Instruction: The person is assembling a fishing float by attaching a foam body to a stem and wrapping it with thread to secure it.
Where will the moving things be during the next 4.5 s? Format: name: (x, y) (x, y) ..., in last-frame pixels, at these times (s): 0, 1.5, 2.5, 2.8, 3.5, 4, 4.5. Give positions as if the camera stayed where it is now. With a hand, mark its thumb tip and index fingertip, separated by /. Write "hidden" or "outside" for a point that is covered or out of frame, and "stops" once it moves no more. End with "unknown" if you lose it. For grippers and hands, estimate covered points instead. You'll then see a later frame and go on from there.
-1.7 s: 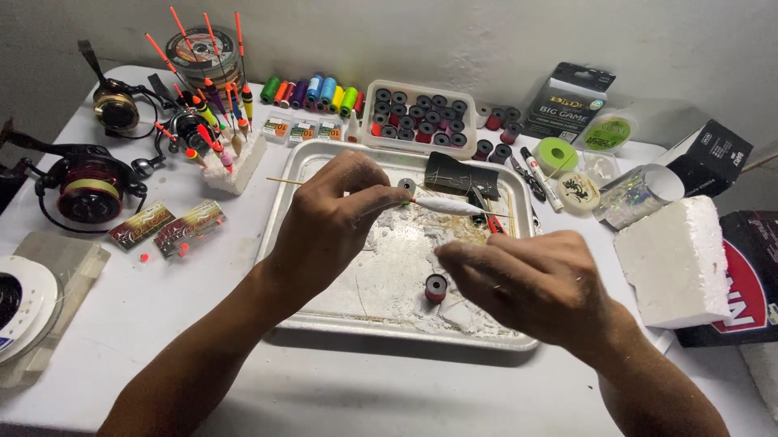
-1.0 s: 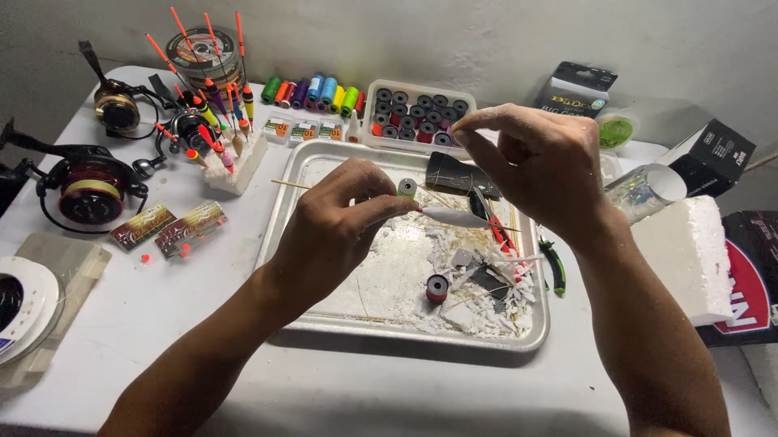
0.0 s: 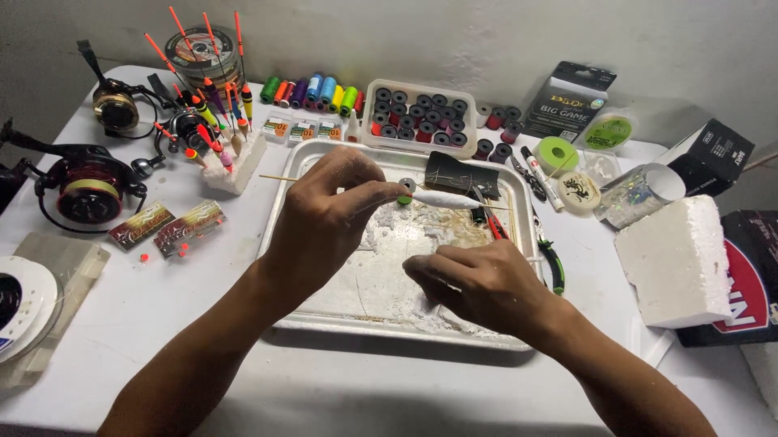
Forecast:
white foam float on a wooden stem: (442, 199) (446, 213) (443, 199) (448, 205) (447, 212) (450, 218) (441, 199)
right hand: (419, 275)/(414, 267) (443, 119)/(447, 121) (427, 295)/(423, 281) (464, 254)/(463, 242) (468, 120)/(470, 126) (434, 153)/(437, 151) (414, 243)/(412, 236)

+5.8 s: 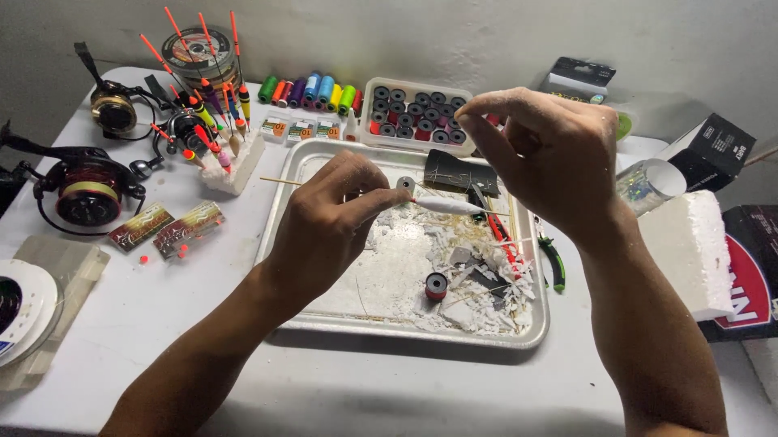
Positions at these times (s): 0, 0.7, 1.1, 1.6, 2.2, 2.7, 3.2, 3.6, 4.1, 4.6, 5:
right hand: (462, 116)/(466, 120) (433, 149)/(434, 146) (406, 240)/(408, 246) (442, 297)/(431, 277) (466, 116)/(469, 120) (444, 115)/(448, 114) (411, 225)/(412, 220) (422, 298)/(417, 285) (472, 173)/(470, 170) (462, 84)/(466, 89) (437, 136)/(440, 131)

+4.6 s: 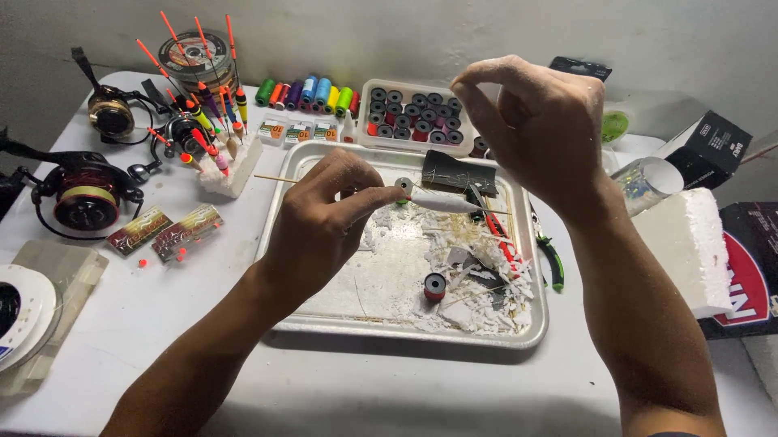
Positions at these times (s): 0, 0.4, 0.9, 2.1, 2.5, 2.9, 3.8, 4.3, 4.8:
white foam float on a wooden stem: (440, 203) (443, 203) (441, 191) (393, 120) (393, 120) (391, 120) (382, 110) (368, 101) (336, 79)
left hand: (386, 186)/(403, 187) (383, 187)/(406, 191) (375, 176)/(406, 181) (351, 135)/(348, 114) (349, 135)/(346, 112) (348, 134)/(348, 112) (339, 126)/(337, 104) (327, 120)/(322, 96) (299, 104)/(282, 83)
right hand: (458, 84)/(462, 89) (434, 136)/(437, 131) (413, 231)/(411, 226) (520, 208)/(516, 201) (591, 188)/(580, 186) (588, 170)/(578, 168) (491, 252)/(488, 236) (526, 207)/(534, 203) (547, 212)/(547, 220)

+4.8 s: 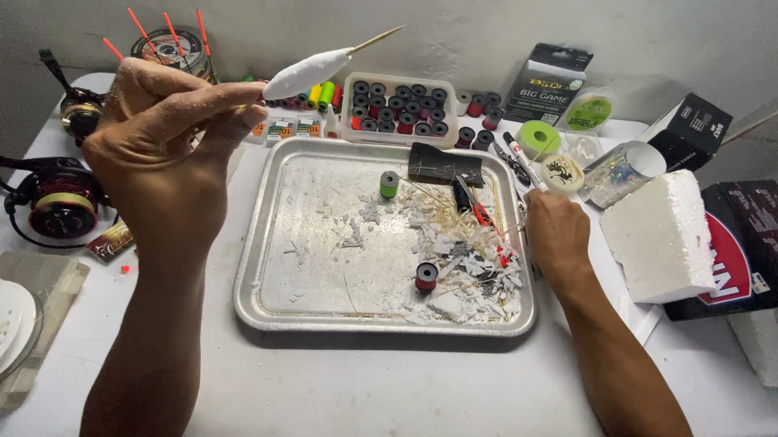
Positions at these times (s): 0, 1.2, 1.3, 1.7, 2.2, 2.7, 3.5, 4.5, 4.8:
white foam float on a wooden stem: (305, 74) (342, 94) (345, 100) (361, 109) (316, 75) (308, 74) (330, 87) (381, 128) (380, 125)
red thread spool: (425, 277) (425, 277) (425, 277) (425, 277) (425, 277) (425, 277) (425, 277) (393, 273) (345, 272)
left hand: (268, 101)/(248, 80) (300, 113)/(294, 92) (302, 114)/(298, 93) (316, 122)/(312, 104) (277, 100)/(261, 77) (270, 97)/(253, 74) (288, 108)/(276, 85) (333, 138)/(330, 117) (331, 139)/(329, 119)
right hand: (533, 201)/(533, 209) (523, 241)/(514, 222) (519, 247)/(517, 228) (488, 233)/(482, 214) (445, 248)/(438, 238) (450, 223)/(445, 229) (449, 209)/(452, 171) (390, 276)/(396, 267) (345, 273)/(346, 262)

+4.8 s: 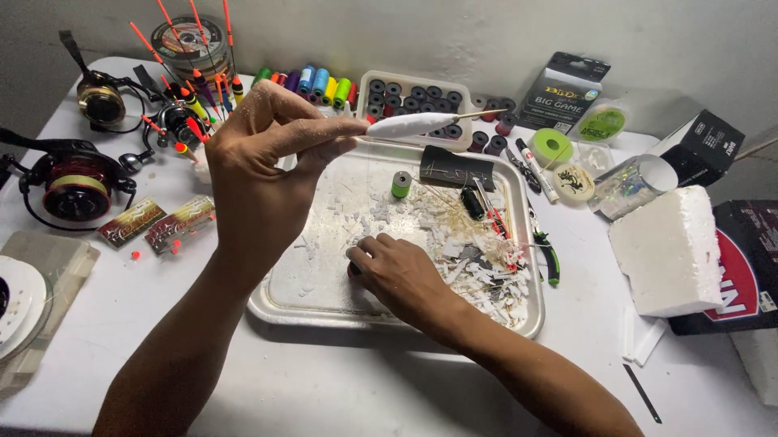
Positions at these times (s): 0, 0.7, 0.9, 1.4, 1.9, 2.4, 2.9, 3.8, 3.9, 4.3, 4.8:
white foam float on a wooden stem: (408, 125) (441, 168) (437, 170) (439, 179) (431, 186) (421, 208) (423, 226) (403, 230) (395, 234) (427, 253) (430, 262)
left hand: (358, 136)/(359, 117) (397, 168)/(402, 155) (396, 171)/(404, 157) (392, 175)/(395, 177) (389, 181)/(394, 181) (385, 200)/(391, 199) (384, 211)/(387, 215) (362, 201)/(366, 212) (357, 206)/(364, 217) (382, 221)/(389, 227) (385, 221)/(387, 236)
right hand: (355, 270)/(356, 260) (408, 201)/(392, 187) (410, 201)/(396, 202) (410, 209)/(399, 207) (414, 209)/(405, 206) (433, 206)/(429, 202) (443, 177)/(440, 174) (441, 182)/(446, 180) (446, 179)/(451, 176) (437, 182)/(441, 175) (423, 185)/(423, 179)

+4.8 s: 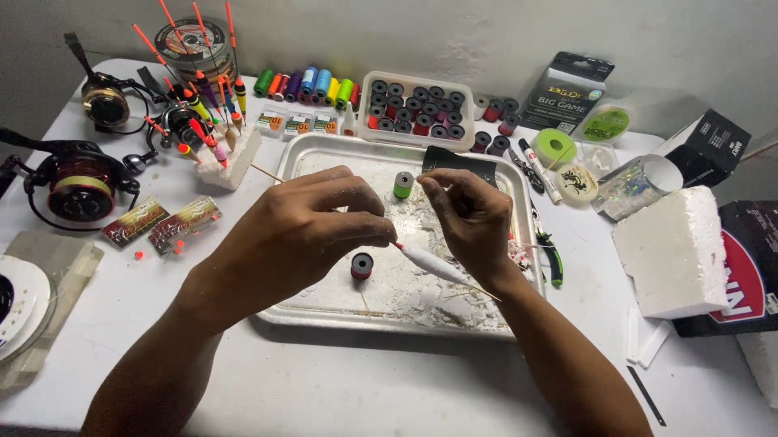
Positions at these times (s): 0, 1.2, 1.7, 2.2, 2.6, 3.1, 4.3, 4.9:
white foam float on a wooden stem: (430, 263) (421, 181) (403, 218) (410, 245) (415, 263) (414, 254) (402, 219) (415, 253)
left hand: (384, 222)/(387, 237) (382, 175)/(387, 177) (368, 215)/(376, 216) (371, 235)/(380, 238) (385, 245)/(385, 249) (383, 242)/(385, 245) (377, 212)/(378, 219) (388, 234)/(390, 235)
right hand: (424, 186)/(424, 180) (411, 257)/(402, 253) (422, 229)/(412, 229) (431, 191)/(427, 187) (419, 191)/(416, 186) (415, 186)/(412, 181) (412, 211)/(407, 205) (423, 188)/(417, 184)

